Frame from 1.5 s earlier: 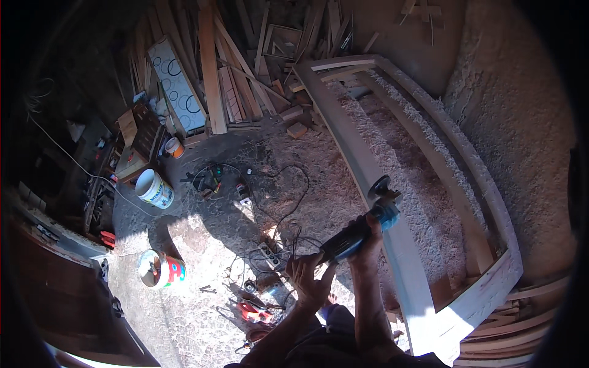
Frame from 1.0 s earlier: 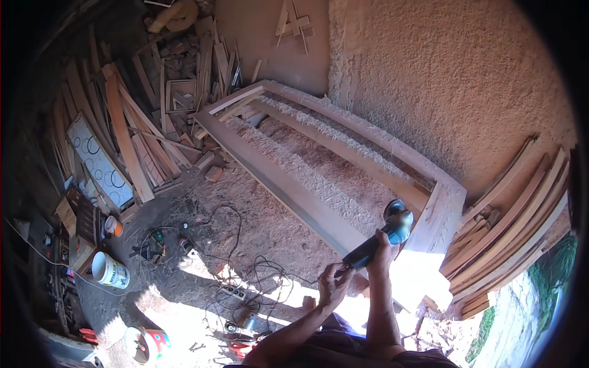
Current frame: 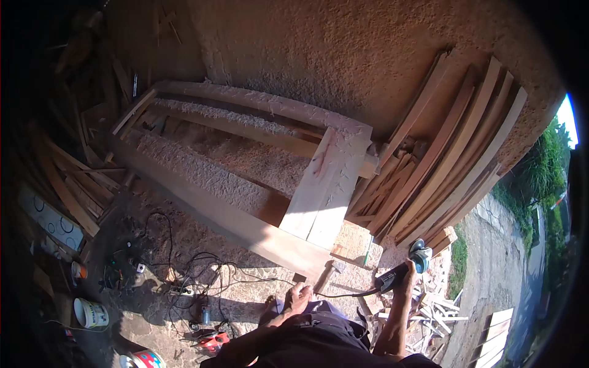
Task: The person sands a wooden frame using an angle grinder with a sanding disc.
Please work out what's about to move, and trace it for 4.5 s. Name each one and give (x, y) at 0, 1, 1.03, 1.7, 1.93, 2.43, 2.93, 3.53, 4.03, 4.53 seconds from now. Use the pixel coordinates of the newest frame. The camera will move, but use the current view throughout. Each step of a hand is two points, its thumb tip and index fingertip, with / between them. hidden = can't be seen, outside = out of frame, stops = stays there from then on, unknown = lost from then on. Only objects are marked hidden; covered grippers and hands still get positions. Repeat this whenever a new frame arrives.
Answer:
teal and black corded angle grinder with sanding disc: (407, 268) (410, 290) (410, 291) (398, 276) (396, 270) (395, 268) (396, 275) (389, 262) (365, 256) (369, 263)
left hand: (309, 288)/(308, 290) (283, 288)/(284, 292) (283, 288)/(284, 292) (359, 294)/(359, 281) (366, 291)/(365, 278) (365, 280)/(366, 268) (333, 279)/(333, 272) (296, 284)/(294, 273) (294, 289)/(292, 274) (293, 289)/(290, 274)
right hand: (408, 260)/(408, 263) (415, 284)/(415, 285) (415, 284)/(415, 286) (406, 269)/(401, 271) (404, 262)/(398, 264) (400, 262)/(395, 264) (402, 272)/(394, 269) (373, 272)/(392, 267) (361, 271)/(375, 261) (360, 280)/(379, 269)

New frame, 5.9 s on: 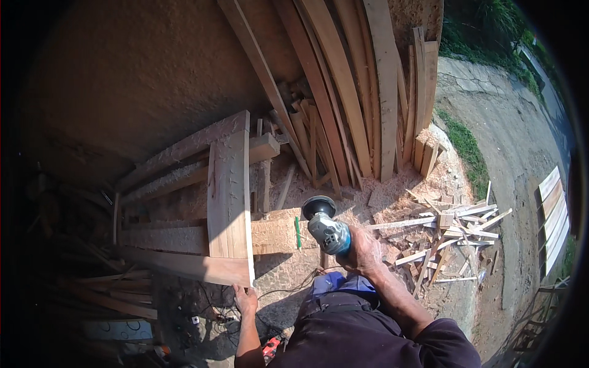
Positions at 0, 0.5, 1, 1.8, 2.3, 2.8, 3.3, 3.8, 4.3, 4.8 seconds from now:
teal and black corded angle grinder with sanding disc: (331, 235) (321, 241) (313, 239) (299, 220) (279, 211) (271, 196) (273, 165) (284, 156) stops
left hand: (251, 289)/(238, 285) (251, 289)/(239, 286) (253, 292)/(244, 288) (258, 292)/(244, 292) (262, 291)/(248, 292) (259, 287)/(245, 289) (287, 214)/(277, 210) (294, 190)/(279, 187) (296, 194)/(288, 194) (300, 201)/(294, 205)
right hand: (342, 253)/(346, 229) (334, 259)/(336, 230) (329, 258)/(326, 227) (312, 236)/(309, 206) (294, 227)/(287, 197) (285, 213)/(278, 183) (269, 174)/(272, 166) (280, 148)/(281, 156) (278, 156)/(282, 155) (277, 159)/(280, 157)

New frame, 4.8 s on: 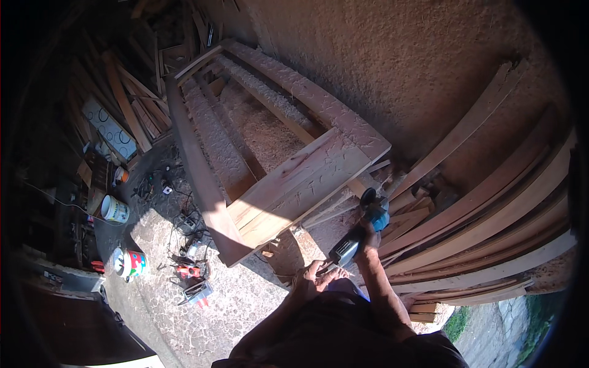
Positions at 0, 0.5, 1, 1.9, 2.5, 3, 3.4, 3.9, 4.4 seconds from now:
teal and black corded angle grinder with sanding disc: (365, 226) (365, 223) (371, 210) (357, 147) (353, 138) (316, 163) (273, 193) (240, 222) (284, 186)
left hand: (334, 273)/(327, 266) (284, 296)/(281, 295) (286, 303)/(287, 300) (352, 164)/(354, 171) (351, 133)/(355, 137) (312, 160)/(320, 163) (269, 192)/(278, 192) (235, 222)/(243, 218) (279, 187)/(287, 187)
right hand: (362, 221)/(364, 218) (364, 217)/(363, 217) (367, 204)/(369, 202) (348, 151)/(357, 145) (345, 142)/(361, 137) (309, 172)/(325, 159) (263, 203)/(280, 187) (235, 232)/(250, 216) (281, 193)/(294, 182)

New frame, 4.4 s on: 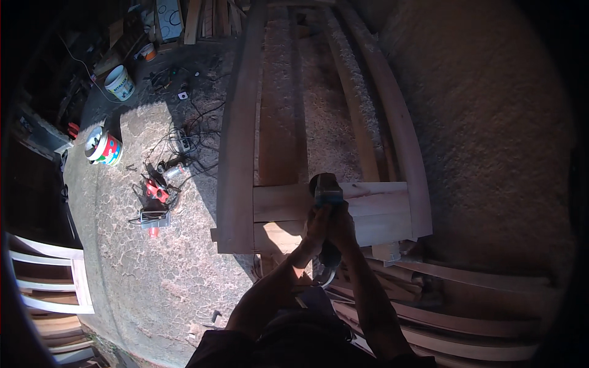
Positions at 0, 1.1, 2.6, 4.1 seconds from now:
teal and black corded angle grinder with sanding disc: (328, 204) (414, 209) (267, 220) (380, 210)
left hand: (324, 205)/(328, 206) (417, 209)/(415, 211) (263, 225)/(271, 220) (381, 209)/(382, 210)
right hand: (322, 211)/(338, 206) (406, 215)/(419, 213) (260, 230)/(278, 220) (375, 213)/(387, 214)

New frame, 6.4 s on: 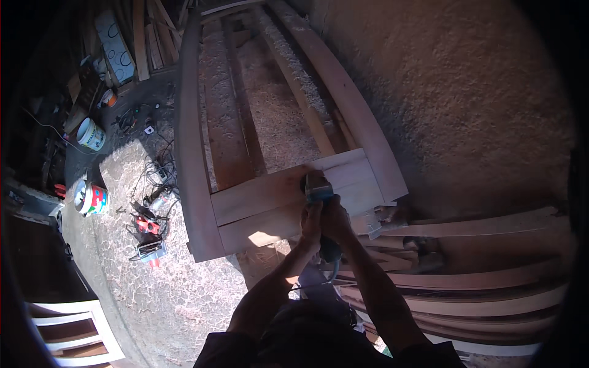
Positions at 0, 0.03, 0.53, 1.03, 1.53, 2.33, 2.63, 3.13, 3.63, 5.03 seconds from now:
teal and black corded angle grinder with sanding disc: (320, 201) (327, 200) (388, 189) (353, 208) (274, 224) (279, 220) (325, 203) (380, 190) (372, 205) (281, 231)
left hand: (315, 204)/(320, 205) (322, 202)/(326, 202) (389, 187)/(388, 192) (353, 210)/(354, 212) (267, 228)/(272, 226) (276, 224)/(280, 220) (323, 203)/(326, 202) (382, 188)/(381, 190) (373, 205)/(370, 207) (278, 236)/(283, 233)
right hand: (312, 209)/(330, 202) (319, 207)/(336, 200) (378, 195)/(395, 190) (343, 219)/(363, 205) (271, 239)/(281, 227) (272, 229)/(290, 220) (317, 208)/(336, 201) (370, 197)/(389, 188) (362, 216)/(379, 203) (274, 241)/(290, 229)

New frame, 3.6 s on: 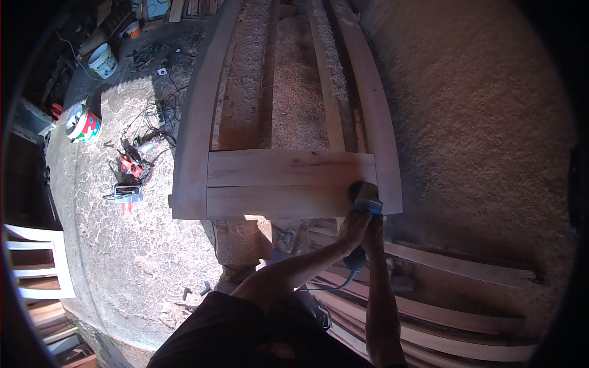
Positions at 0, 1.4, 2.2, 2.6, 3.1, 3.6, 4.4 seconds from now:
teal and black corded angle grinder with sanding disc: (365, 213) (271, 211) (389, 217) (379, 229) (297, 226) (215, 230) (235, 230)
left hand: (368, 212)/(363, 214) (267, 214)/(271, 213) (394, 217)/(388, 218) (382, 230)/(375, 230) (299, 233)/(295, 223) (209, 234)/(219, 231) (228, 234)/(235, 236)
right hand: (353, 220)/(372, 212) (262, 219)/(280, 211) (381, 220)/(396, 216) (368, 235)/(384, 227) (288, 237)/(303, 225) (211, 237)/(226, 229) (231, 240)/(243, 232)

